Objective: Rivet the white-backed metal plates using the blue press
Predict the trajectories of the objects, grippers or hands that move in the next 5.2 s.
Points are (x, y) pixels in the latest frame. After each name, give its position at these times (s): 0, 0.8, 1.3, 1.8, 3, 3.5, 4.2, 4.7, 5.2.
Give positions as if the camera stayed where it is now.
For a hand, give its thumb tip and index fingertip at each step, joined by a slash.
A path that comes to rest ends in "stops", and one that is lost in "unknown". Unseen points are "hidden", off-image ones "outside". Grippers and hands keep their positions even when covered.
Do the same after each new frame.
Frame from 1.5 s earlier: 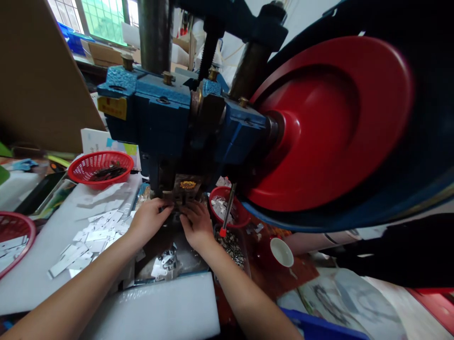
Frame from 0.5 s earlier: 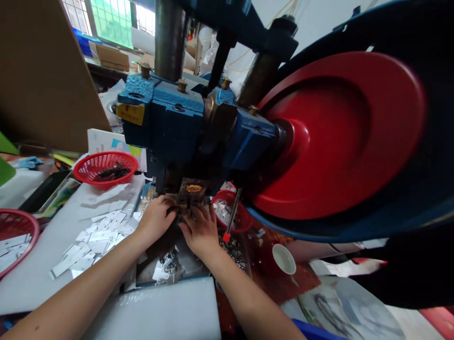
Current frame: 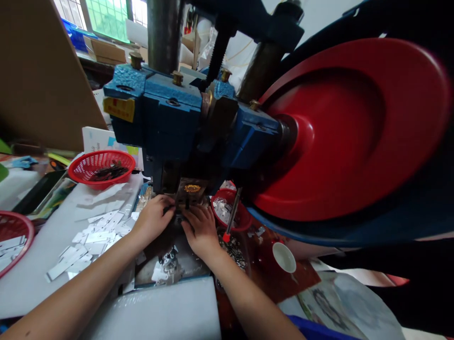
white-backed metal plate: (179, 211) (197, 219) (209, 225) hidden hidden hidden hidden hidden hidden
white-backed metal plate: hidden hidden (135, 244) (148, 249) (160, 242) (163, 245) (157, 251) (177, 209) (176, 207)
left hand: (173, 206)/(176, 204) (153, 209)/(154, 203) (127, 246)/(136, 241) (144, 248)/(141, 251) (154, 246)/(157, 231) (152, 234)/(160, 227) (151, 232)/(165, 233) (175, 209)/(177, 205) (171, 210)/(173, 205)
right hand: (184, 222)/(182, 212) (230, 230)/(215, 225) (216, 223)/(206, 219) unknown

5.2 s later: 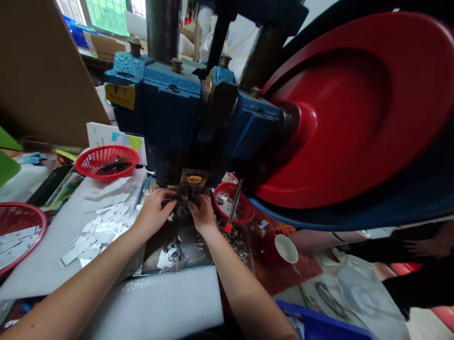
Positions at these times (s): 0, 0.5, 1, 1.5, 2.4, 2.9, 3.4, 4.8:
white-backed metal plate: (179, 199) (168, 241) (167, 237) (164, 230) (181, 202) (179, 203) (182, 204) hidden
left hand: (174, 202)/(176, 198) (171, 241)/(172, 238) (169, 235)/(170, 234) (167, 227)/(167, 230) (178, 200)/(179, 200) (178, 200)/(179, 197) (177, 199)/(179, 195) (101, 249)/(105, 245)
right hand: (192, 204)/(190, 199) (206, 221)/(200, 219) (202, 224)/(200, 215) (196, 213)/(193, 214) (188, 210)/(185, 203) (184, 211)/(183, 207) (190, 211)/(188, 204) (215, 217)/(217, 207)

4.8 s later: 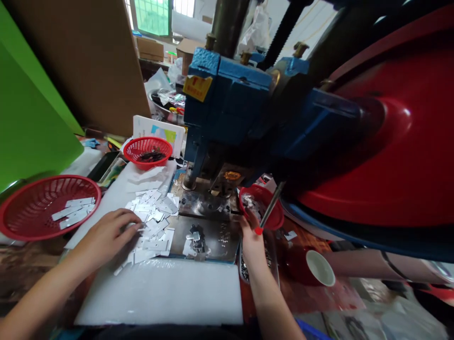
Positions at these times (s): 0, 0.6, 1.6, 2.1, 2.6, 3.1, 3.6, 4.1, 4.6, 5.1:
white-backed metal plate: (140, 227) (165, 248) (188, 241) (187, 241) (191, 243) (193, 242) (193, 242) (185, 236) (191, 234) (192, 237)
white-backed metal plate: hidden hidden (161, 230) (168, 238) (177, 245) (186, 253) (186, 253) (178, 249) (72, 201) (72, 201)
left hand: (140, 226)/(142, 223) (154, 251)/(155, 250) (158, 234)/(154, 228) (164, 235)/(169, 236) unknown
right hand: (242, 216)/(244, 207) (179, 250)/(174, 241) (199, 229)/(190, 244) (194, 237)/(190, 247) (204, 231)/(194, 236) (205, 232)/(196, 232) (205, 231)/(195, 232) (188, 246)/(185, 243) (202, 234)/(199, 231) (203, 234)/(200, 232)

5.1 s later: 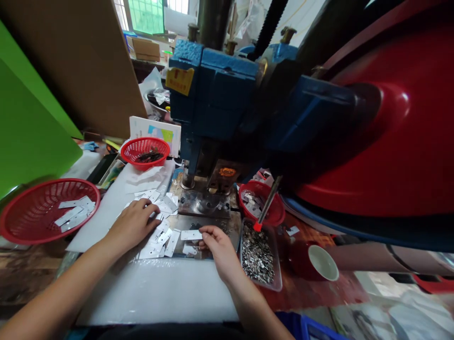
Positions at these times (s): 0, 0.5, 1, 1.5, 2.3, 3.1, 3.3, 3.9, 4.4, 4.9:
white-backed metal plate: (159, 216) (166, 219) (176, 232) (173, 236) (79, 204) hidden hidden hidden hidden hidden
white-backed metal plate: hidden hidden hidden hidden hidden hidden (141, 207) (144, 206) (87, 195) hidden
left hand: (159, 218)/(159, 212) (166, 223)/(166, 221) (168, 215)/(176, 215) (176, 224)/(177, 216) (95, 201)/(91, 195) (132, 224)/(132, 220) (137, 219)/(131, 211) (145, 208)/(144, 204) (82, 198)/(81, 195) (153, 230)/(151, 209)

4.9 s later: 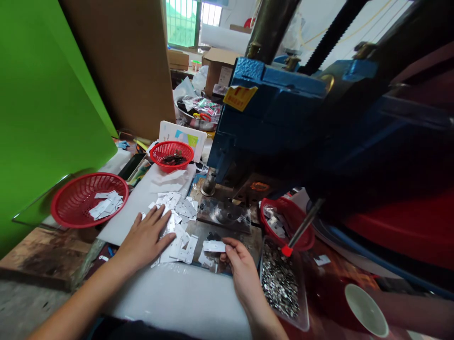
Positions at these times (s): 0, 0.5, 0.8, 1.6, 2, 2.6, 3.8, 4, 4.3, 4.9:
white-backed metal plate: (214, 246) (214, 246) (215, 246) (214, 246) (214, 246) (214, 246) (215, 242) (215, 244) (212, 250) (197, 239)
white-backed metal plate: hidden hidden hidden (172, 205) (179, 211) (178, 211) (170, 221) (184, 225) (197, 237) (181, 229)
left hand: (172, 233)/(172, 212) (163, 194)/(167, 189) (175, 199)/(171, 188) (174, 207)/(174, 200) (183, 207)/(176, 212) (173, 198)/(181, 205) (179, 211)/(187, 218) (199, 227)/(196, 233) (213, 247)/(206, 248) (200, 239)/(195, 236)
right hand: (226, 244)/(223, 240) (226, 244)/(223, 240) (226, 244)/(223, 240) (227, 244)/(223, 240) (226, 244)/(222, 241) (226, 245)/(222, 241) (225, 245)/(223, 241) (225, 245)/(222, 240) (226, 249)/(221, 244) (252, 235)/(245, 233)

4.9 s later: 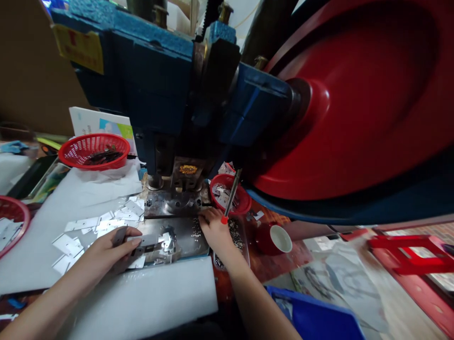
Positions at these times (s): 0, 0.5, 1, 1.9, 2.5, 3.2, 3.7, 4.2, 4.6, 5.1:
white-backed metal plate: (142, 240) (144, 236) (172, 203) (177, 194) (160, 235) (160, 235) (159, 236) (159, 237) (154, 214) (171, 196)
white-backed metal plate: (119, 236) (123, 231) (153, 202) (165, 191) hidden hidden hidden hidden (143, 218) (153, 195)
left hand: (144, 239)/(141, 237) (146, 232)/(144, 229) (168, 201)/(167, 199) (176, 194)/(176, 187) (165, 240)/(163, 238) (164, 238)/(165, 234) (164, 239)/(163, 234) (155, 238)/(160, 237) (154, 217)/(160, 210) (168, 192)/(166, 190)
right hand: (201, 215)/(195, 216) (192, 212)/(188, 214) (185, 197)/(178, 194) (187, 195)/(183, 190) (204, 212)/(199, 210) (201, 214)/(198, 207) (202, 211)/(199, 211) (180, 194)/(178, 194) (175, 203)/(175, 198) (183, 197)/(179, 192)

